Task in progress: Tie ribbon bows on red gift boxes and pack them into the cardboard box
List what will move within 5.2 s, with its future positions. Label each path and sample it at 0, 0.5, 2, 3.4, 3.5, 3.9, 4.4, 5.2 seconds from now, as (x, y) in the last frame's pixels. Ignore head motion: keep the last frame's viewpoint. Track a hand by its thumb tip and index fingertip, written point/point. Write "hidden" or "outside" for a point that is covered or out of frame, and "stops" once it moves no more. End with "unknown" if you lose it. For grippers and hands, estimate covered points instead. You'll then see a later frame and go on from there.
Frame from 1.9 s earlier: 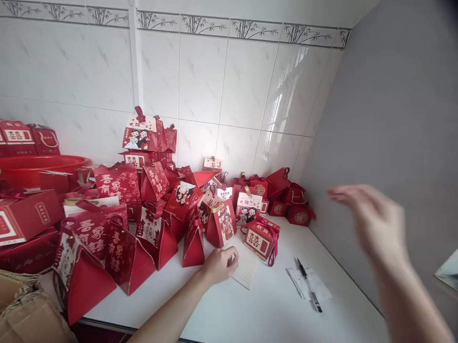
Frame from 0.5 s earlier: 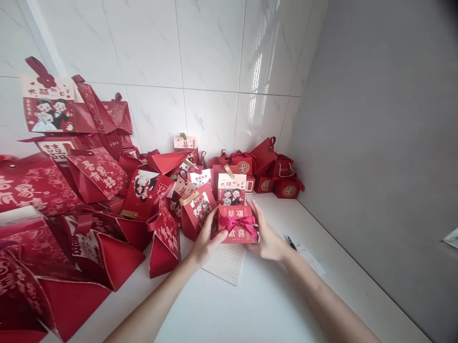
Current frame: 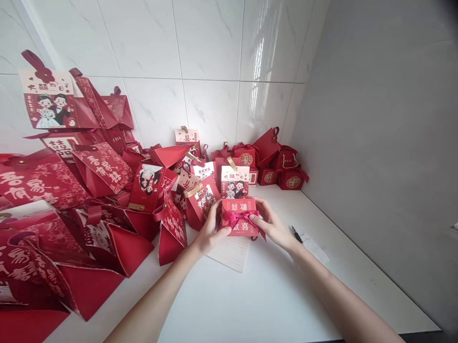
red gift box with printed characters and magenta bow: (239, 217) (238, 222) (238, 220) (245, 218) (245, 219) (245, 219) (244, 219) (258, 208)
left hand: (229, 227)/(224, 200) (224, 226)/(219, 200) (224, 215)/(220, 223) (244, 244)/(245, 245) (244, 244)/(244, 245) (244, 244)/(244, 245) (244, 242)/(242, 244) (230, 241)/(238, 218)
right hand: (250, 213)/(248, 200) (251, 215)/(254, 205) (252, 233)/(252, 197) (240, 239)/(270, 201) (240, 239)/(271, 201) (241, 237)/(270, 200) (240, 236)/(270, 200) (267, 202)/(248, 206)

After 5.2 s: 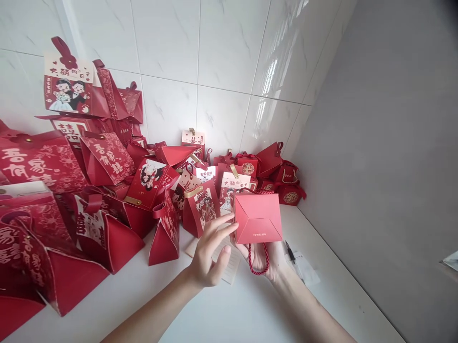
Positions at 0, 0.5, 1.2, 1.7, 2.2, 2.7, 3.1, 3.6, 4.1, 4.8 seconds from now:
red gift box with printed characters and magenta bow: (257, 218) (244, 223) (243, 231) (245, 231) (245, 231) (245, 232) (245, 232) (245, 232) (245, 232) (240, 230)
left hand: (227, 248)/(238, 226) (206, 230)/(211, 208) (234, 253)/(238, 252) (238, 251)/(240, 252) (239, 254)/(242, 253) (238, 254)/(243, 255) (238, 254)/(243, 254) (239, 255)/(242, 254) (236, 252)/(241, 254) (208, 204)/(217, 203)
right hand: (267, 214)/(247, 215) (240, 240)/(263, 213) (240, 245)/(263, 221) (240, 248)/(264, 222) (239, 250)/(264, 222) (239, 249)/(265, 224) (240, 250)/(265, 223) (240, 248)/(266, 222) (240, 247)/(266, 222) (255, 217)/(241, 231)

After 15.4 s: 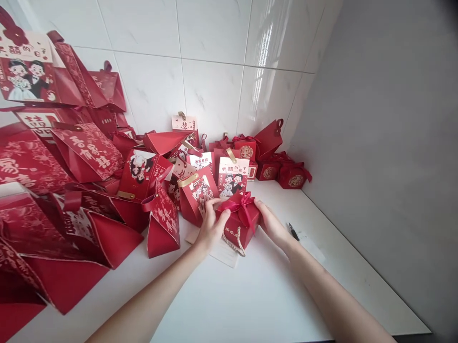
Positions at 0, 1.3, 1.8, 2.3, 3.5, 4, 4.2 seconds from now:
left hand: (227, 209)/(222, 203) (227, 212)/(225, 194) (238, 219)/(227, 203) stops
right hand: (254, 201)/(243, 203) (237, 235)/(248, 195) (248, 214)/(249, 198) (265, 201)/(264, 197) (219, 243)/(212, 274) (213, 263)/(215, 289) (248, 218)/(248, 236)

